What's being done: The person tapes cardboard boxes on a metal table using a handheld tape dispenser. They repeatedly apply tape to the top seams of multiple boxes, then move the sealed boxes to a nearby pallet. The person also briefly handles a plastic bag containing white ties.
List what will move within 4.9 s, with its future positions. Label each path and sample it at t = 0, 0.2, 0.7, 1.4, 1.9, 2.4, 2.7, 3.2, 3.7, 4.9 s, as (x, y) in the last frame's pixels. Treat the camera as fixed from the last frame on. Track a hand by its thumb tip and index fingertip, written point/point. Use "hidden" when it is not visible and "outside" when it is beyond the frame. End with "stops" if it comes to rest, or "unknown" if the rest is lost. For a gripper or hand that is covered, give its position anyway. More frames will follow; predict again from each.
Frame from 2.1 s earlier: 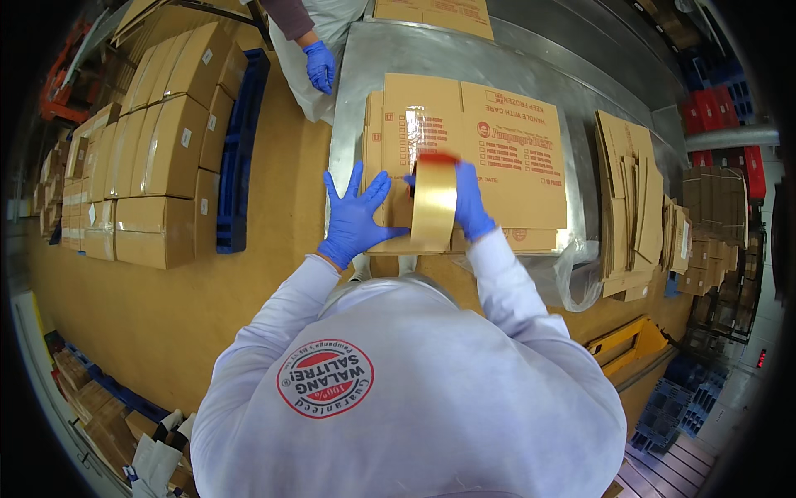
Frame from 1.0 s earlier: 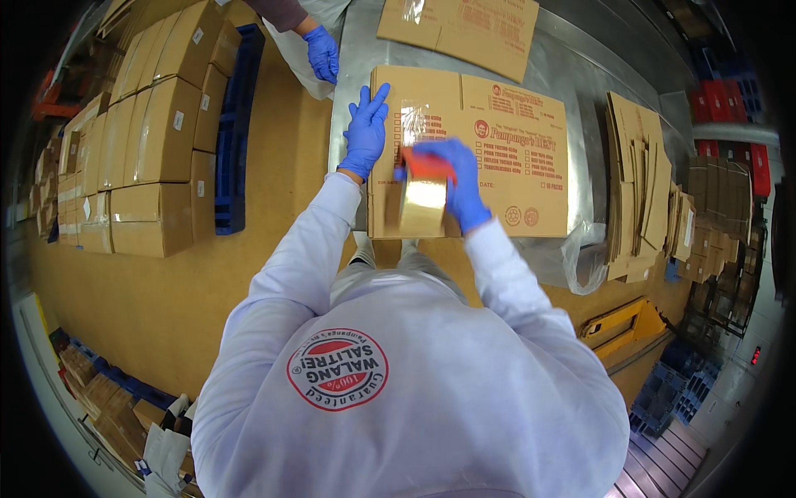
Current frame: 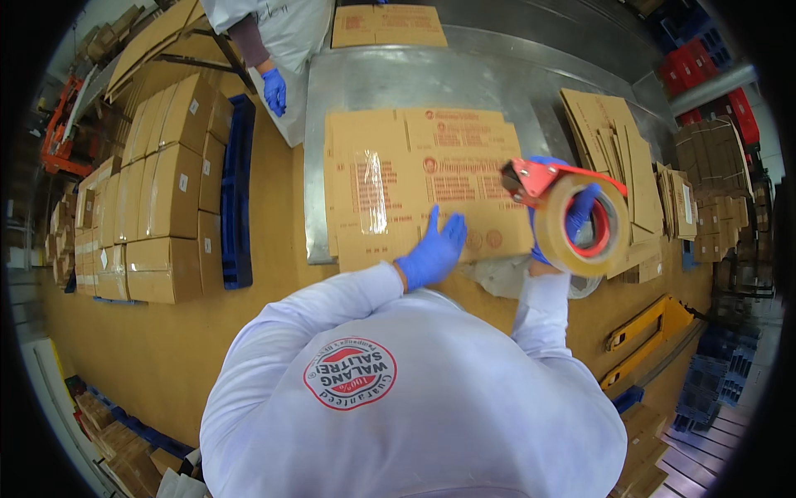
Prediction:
red tape dispenser with clear tape roll: (572, 217) (639, 265) (524, 185) (393, 152) (399, 203) (433, 156) (361, 169) (380, 227) (442, 227) (628, 238)
flattened printed cardboard box: (430, 187) (481, 146) (438, 169) stops
flattened printed cardboard box: hidden hidden hidden hidden hidden (417, 178) (417, 178) (417, 178) (417, 178) (413, 88)
left hand: (450, 251)/(463, 222) (481, 225)/(497, 191) (437, 253)/(444, 246) (386, 251)/(370, 202) (383, 250)/(365, 207) (349, 153)/(334, 124) (338, 167)/(335, 147) (339, 169)/(336, 148) (363, 163)/(349, 130) (426, 157)/(412, 124)
right hand: (541, 187)/(520, 151) (646, 213)/(610, 165) (485, 183)/(515, 156) (380, 141)/(380, 128) (378, 204)/(381, 200) (409, 148)/(413, 131) (354, 147)/(357, 130) (357, 219)/(365, 207) (417, 226)/(405, 219) (628, 213)/(611, 178)

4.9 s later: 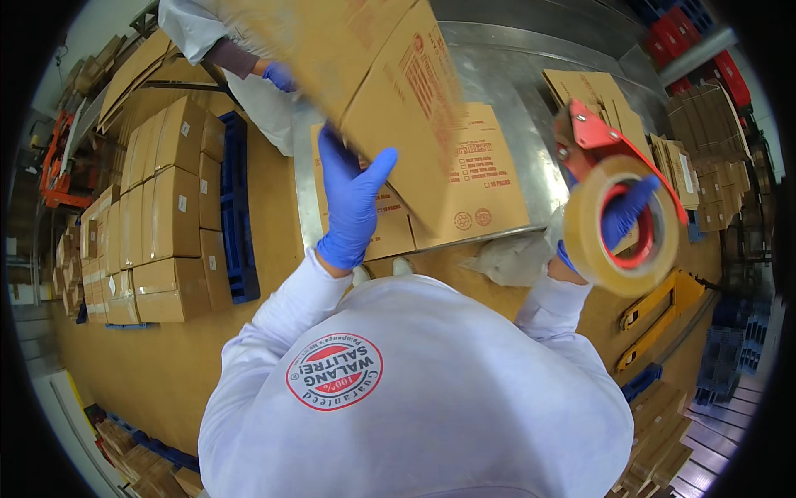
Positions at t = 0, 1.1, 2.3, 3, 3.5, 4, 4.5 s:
red tape dispenser with clear tape roll: (618, 209) (382, 209) (366, 176) (358, 237) (557, 169) (521, 159) (384, 148)
flattened printed cardboard box: (379, 87) (311, 38) stops
flattened printed cardboard box: (458, 181) (458, 181) (458, 181) (458, 181) (429, 165) (392, 123) (408, 157)
left hand: (397, 152)/(381, 122) (375, 247)/(352, 196) (340, 148)/(337, 135) (332, 149)/(325, 133) (456, 237)/(463, 201) (411, 195)/(418, 185) (369, 243)/(345, 192)
right hand: (614, 183)/(593, 149) (365, 196)/(371, 176) (352, 177)/(357, 151) (347, 224)/(345, 231) (441, 180)/(438, 182) (500, 154)/(494, 155) (371, 133)/(374, 113)

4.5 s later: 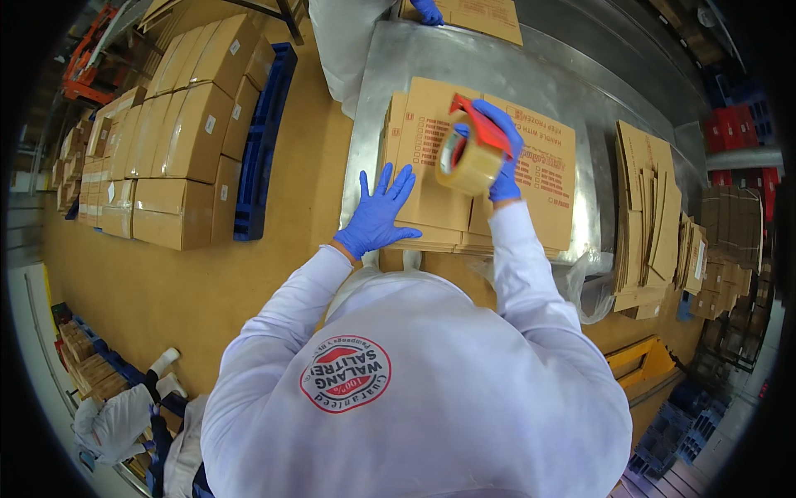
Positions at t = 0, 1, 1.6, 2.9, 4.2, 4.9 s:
red tape dispenser with clear tape roll: (473, 148) (428, 167) (432, 151) (589, 261) (445, 153) (438, 199)
flattened printed cardboard box: hidden hidden (474, 167) (481, 173) (483, 10) (483, 10)
left hand: (418, 234)/(409, 174) (415, 227)/(405, 166) (401, 127)/(398, 109) (477, 226)/(488, 187) (416, 239)/(411, 180) (415, 245)/(410, 188)
right hand: (465, 128)/(475, 109) (427, 147)/(417, 146) (420, 136)/(433, 113) (580, 244)/(566, 234) (446, 131)/(455, 113) (428, 184)/(423, 185)

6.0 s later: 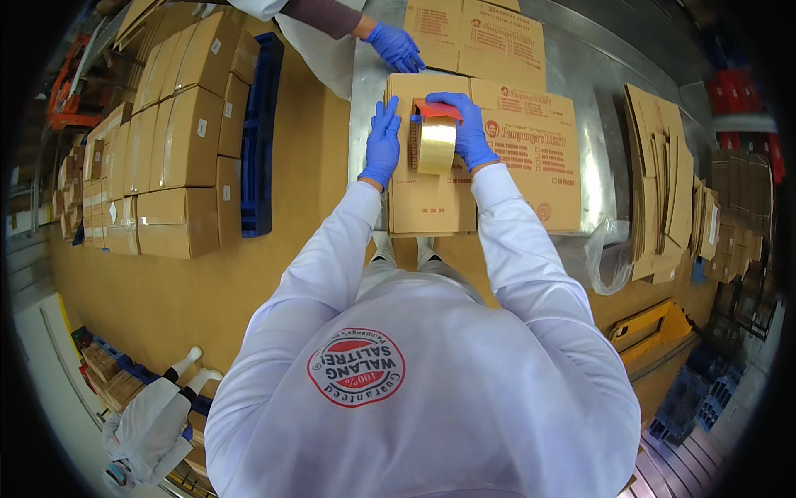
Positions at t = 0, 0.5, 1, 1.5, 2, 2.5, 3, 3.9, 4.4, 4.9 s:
red tape dispenser with clear tape roll: (435, 137) (438, 177) (430, 172) (630, 223) (682, 274) (542, 174) (460, 132) (510, 190) (433, 143) (435, 246)
flattened printed cardboard box: (483, 156) (483, 156) (483, 156) (483, 151) (575, 40) (498, 153) (496, 142) (529, 123) outside outside
left hand: (398, 122)/(397, 101) (410, 131)/(415, 109) (421, 134)/(423, 109) (518, 212)/(521, 161) (576, 166)/(564, 111) (465, 229)/(454, 190) (444, 230)/(434, 180) (432, 196)/(418, 147) (393, 138)/(387, 114) (396, 143)/(393, 118)
right hand: (421, 130)/(431, 110) (417, 179)/(421, 173) (416, 173)/(415, 170) (639, 211)/(613, 191) (694, 240)/(692, 200) (529, 158)/(532, 140) (445, 117)/(445, 103) (493, 181)/(491, 165) (427, 126)/(437, 103) (417, 227)/(428, 206)

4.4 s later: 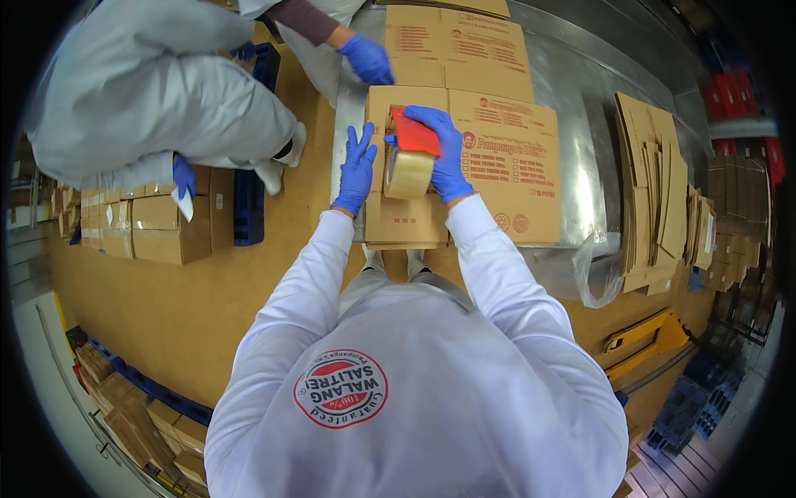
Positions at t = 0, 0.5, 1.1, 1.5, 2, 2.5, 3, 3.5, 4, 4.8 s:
red tape dispenser with clear tape roll: (410, 154) (411, 256) (454, 220) (625, 287) (596, 219) (524, 176) (460, 194) (433, 195) (462, 174) (414, 222)
flattened printed cardboard box: (464, 166) (464, 166) (464, 166) (469, 178) (480, 116) outside stops
left hand: (375, 149)/(370, 125) (378, 154)/(375, 130) (397, 158)/(407, 123) (474, 240)/(495, 212) (485, 209)/(487, 199) (431, 244)/(431, 180) (431, 240)/(428, 185) (427, 242)/(425, 181) (379, 118)/(373, 98) (390, 133)/(398, 113)
right hand: (405, 137)/(414, 114) (394, 237)/(404, 217) (437, 210)/(429, 201) (639, 256)/(614, 218) (596, 209)/(609, 174) (507, 158)/(520, 145) (453, 177)/(463, 160) (435, 177)/(429, 177) (447, 153)/(454, 132) (400, 202)/(411, 189)

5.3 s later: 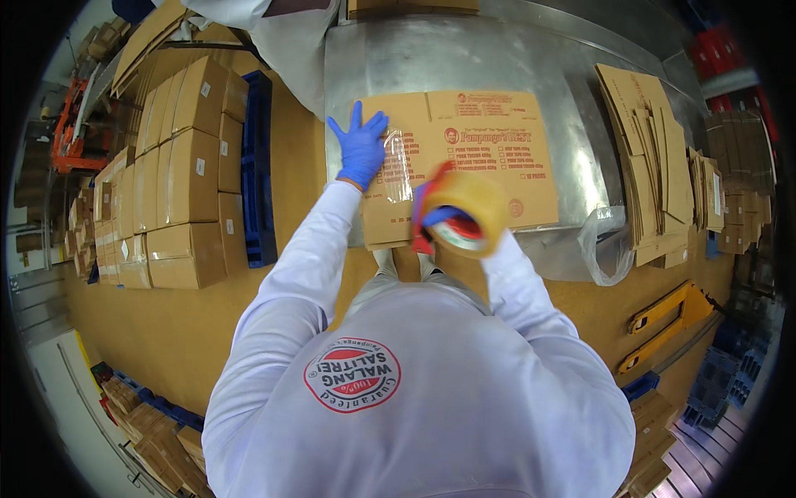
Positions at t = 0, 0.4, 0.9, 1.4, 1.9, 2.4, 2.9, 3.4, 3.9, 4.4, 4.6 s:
red tape dispenser with clear tape roll: (460, 212) (647, 268) (609, 196) (419, 135) (424, 228) (441, 187) (395, 157) (414, 243) (477, 220) (648, 258) (644, 232)
flattened printed cardboard box: (458, 164) (475, 170) (466, 145) (465, 149) (465, 149) (466, 143) (436, 46) (436, 46) (436, 46) (436, 46) hidden
flattened printed cardboard box: hidden hidden hidden hidden hidden hidden (456, 164) (456, 164) (456, 164) (530, 97) (461, 63)
left hand: (387, 144)/(390, 118) (472, 232)/(503, 209) (463, 218)/(469, 212) (409, 228)/(395, 174) (409, 227)/(395, 178) (402, 196)/(387, 150) (374, 147)/(365, 128) (375, 152)/(368, 130) (420, 167)/(417, 133) (513, 180)/(527, 143) (477, 148)/(463, 117)
right hand: (428, 225)/(422, 207) (661, 250)/(623, 204) (612, 173)/(605, 155) (416, 110)/(418, 98) (408, 208)/(417, 189) (420, 183)/(414, 172) (386, 138)/(391, 115) (398, 225)/(405, 206) (436, 220)/(442, 213) (672, 239)/(647, 199) (657, 212)/(639, 183)

